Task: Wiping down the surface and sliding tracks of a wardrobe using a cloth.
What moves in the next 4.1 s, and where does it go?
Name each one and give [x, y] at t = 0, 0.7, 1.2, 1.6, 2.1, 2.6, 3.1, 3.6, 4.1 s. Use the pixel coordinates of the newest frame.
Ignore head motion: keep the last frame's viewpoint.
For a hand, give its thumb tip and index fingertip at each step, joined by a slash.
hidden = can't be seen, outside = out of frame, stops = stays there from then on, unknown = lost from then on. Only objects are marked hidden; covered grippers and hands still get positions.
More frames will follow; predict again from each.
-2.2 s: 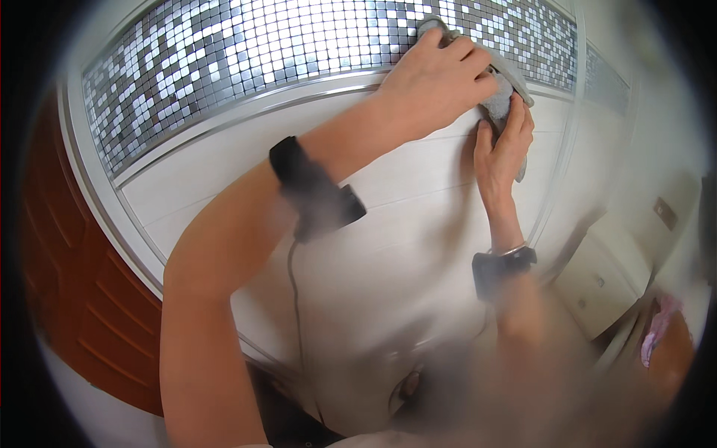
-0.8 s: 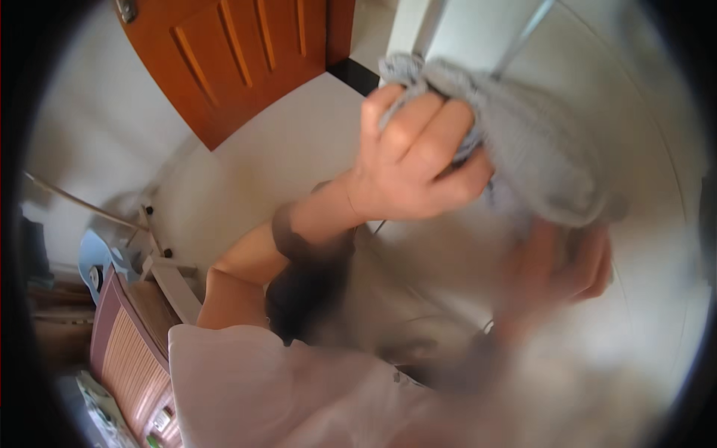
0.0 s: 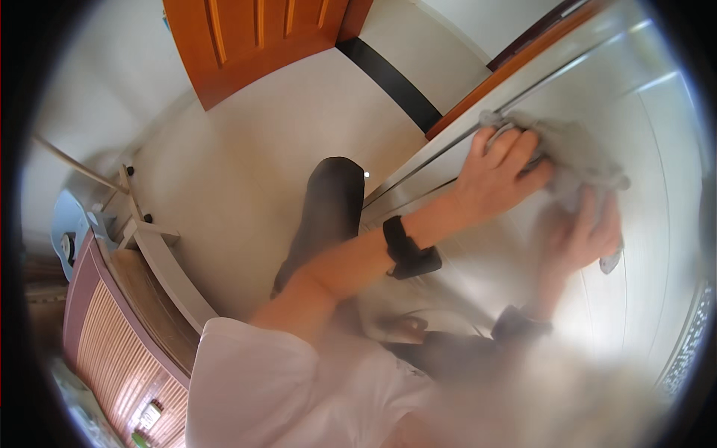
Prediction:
grey cloth: [569, 159] [538, 172] [404, 209] [418, 159] [422, 168] [444, 218] [559, 247] [511, 266] [468, 285]
left hand: [519, 175]/[527, 165] [485, 191]/[497, 172] [388, 227]/[389, 211] [409, 172]/[400, 149] [413, 181]/[397, 157] [426, 230]/[432, 220] [517, 254]/[532, 249] [487, 272]/[499, 270] [456, 283]/[459, 282]
right hand: [569, 207]/[579, 185] [545, 213]/[550, 187] [412, 232]/[408, 218] [436, 190]/[426, 172] [444, 206]/[435, 184] [461, 253]/[454, 241] [550, 285]/[565, 275] [506, 299]/[519, 288] [461, 304]/[478, 297]

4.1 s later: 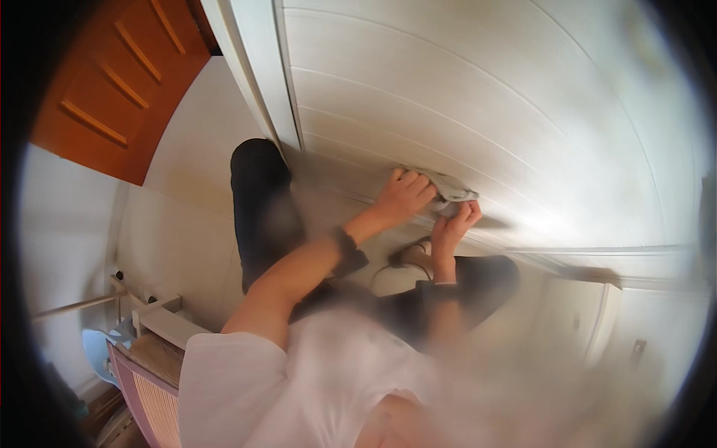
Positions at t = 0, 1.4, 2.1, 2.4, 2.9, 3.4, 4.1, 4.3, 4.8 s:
grey cloth: [448, 190] [477, 224] [339, 197] [346, 194] [388, 206] [391, 207] [368, 210] [390, 208] [353, 206]
left hand: [430, 196]/[431, 192] [465, 238]/[464, 236] [324, 195]/[311, 182] [334, 181]/[324, 186] [376, 197]/[370, 194] [377, 197]/[372, 200] [363, 193]/[358, 200] [378, 186]/[372, 193] [335, 183]/[327, 185]
right hand: [457, 216]/[470, 198] [463, 231]/[463, 229] [345, 207]/[359, 195] [351, 205]/[363, 198] [389, 219]/[391, 221] [385, 225]/[393, 227] [379, 221]/[384, 223] [397, 216]/[399, 216] [364, 220]/[365, 210]

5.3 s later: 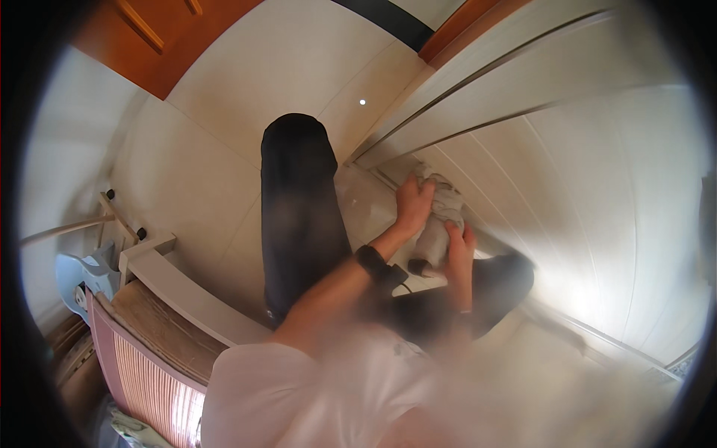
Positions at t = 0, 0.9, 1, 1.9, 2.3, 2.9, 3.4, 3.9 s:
grey cloth: [441, 211] [469, 195] [476, 190] [435, 182] [561, 140] [606, 159] [570, 159] [529, 184]
left hand: [430, 181]/[421, 185] [462, 167]/[444, 165] [476, 160]/[455, 157] [423, 156]/[418, 168] [546, 163]/[548, 102] [615, 125]/[630, 82] [577, 136]/[590, 107] [522, 190]/[535, 181]
right hand: [449, 223]/[451, 216] [474, 220]/[480, 210] [483, 217]/[489, 207] [445, 199]/[455, 188] [526, 205]/[553, 192] [568, 189]/[591, 171] [542, 188]/[563, 176] [502, 214]/[516, 198]

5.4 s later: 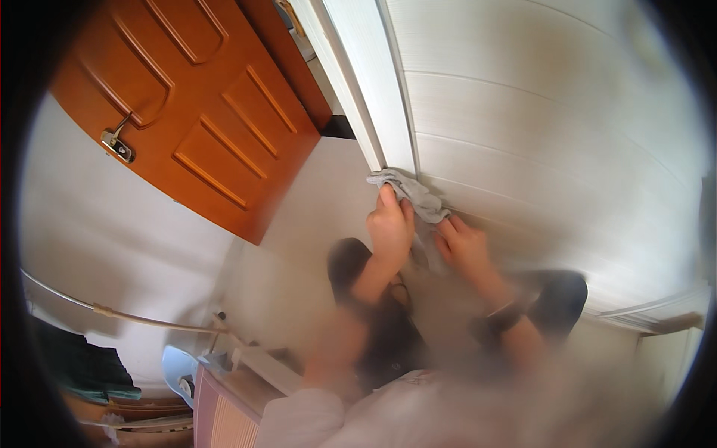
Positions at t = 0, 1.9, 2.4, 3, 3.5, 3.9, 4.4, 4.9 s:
grey cloth: [417, 199] [432, 252] [443, 259] [421, 265] [430, 273] [438, 271] [450, 269] [439, 272]
left hand: [403, 195]/[388, 183] [426, 259]/[423, 257] [442, 266]/[435, 262] [422, 266]/[418, 266] [441, 278]/[439, 277] [459, 280]/[461, 282] [437, 265]/[437, 265] [433, 266]/[431, 268]
right hand: [438, 235]/[436, 222] [445, 267]/[449, 258] [455, 272]/[456, 263] [438, 281]/[435, 270] [448, 288]/[449, 280] [453, 292]/[456, 280] [453, 281]/[454, 268] [450, 289]/[447, 276]

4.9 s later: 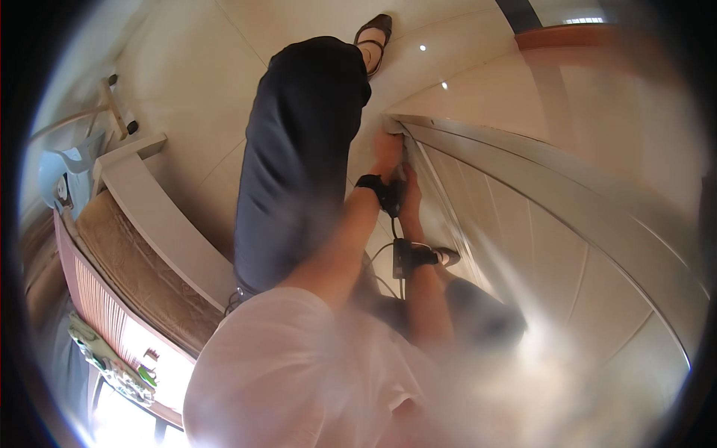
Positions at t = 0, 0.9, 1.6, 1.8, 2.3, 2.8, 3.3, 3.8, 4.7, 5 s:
grey cloth: [400, 146] [414, 182] [404, 163] [422, 188] [430, 165] [635, 351] [604, 232] [597, 251] hidden hidden
left hand: [396, 131]/[392, 128] [420, 189]/[417, 188] [404, 169]/[401, 167] [423, 202]/[421, 201] [420, 153]/[416, 150] [625, 372]/[664, 370] [605, 269]/[645, 225] [596, 296]/[644, 270] unknown
right hand: [397, 180]/[406, 163] [418, 205]/[416, 197] [394, 194]/[403, 182] [410, 226]/[416, 219] [427, 201]/[439, 193] [580, 364]/[602, 369] [549, 250]/[587, 261] [542, 254]/[577, 261] [613, 426]/outside unknown

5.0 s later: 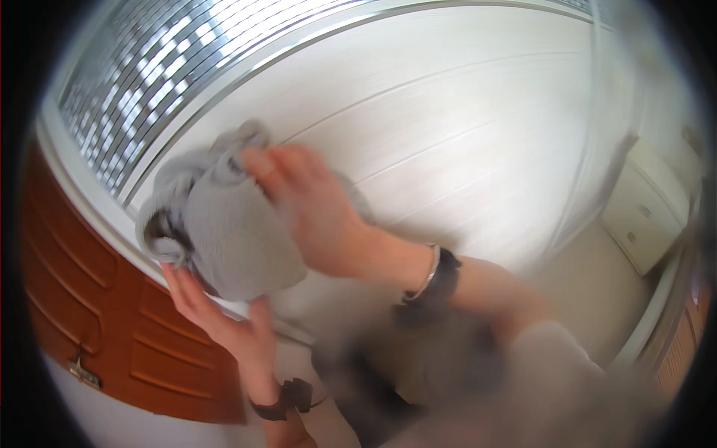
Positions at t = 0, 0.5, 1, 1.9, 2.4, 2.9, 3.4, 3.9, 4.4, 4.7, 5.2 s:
grey cloth: [226, 218] [510, 102] [440, 99] [527, 34] [395, 47] [175, 201] [466, 63] [504, 56] [483, 67] [377, 109] [203, 221]
left hand: [222, 287]/[164, 272] [489, 157]/[491, 97] [367, 164]/[358, 138] [550, 118]/[541, 80] [433, 135]/[404, 60] [205, 242]/[136, 237] [397, 92]/[406, 49] [435, 76]/[452, 32] [413, 106]/[424, 56] [334, 155]/[333, 117] [207, 226]/[163, 212]
right hand: [268, 209]/[247, 183] [516, 100]/[530, 76] [462, 84]/[471, 54] [534, 31]/[540, 15] [412, 40]/outside [175, 186]/[165, 168] [509, 74]/[487, 51] outside outside [314, 17]/[290, 12] [121, 180]/[112, 182]

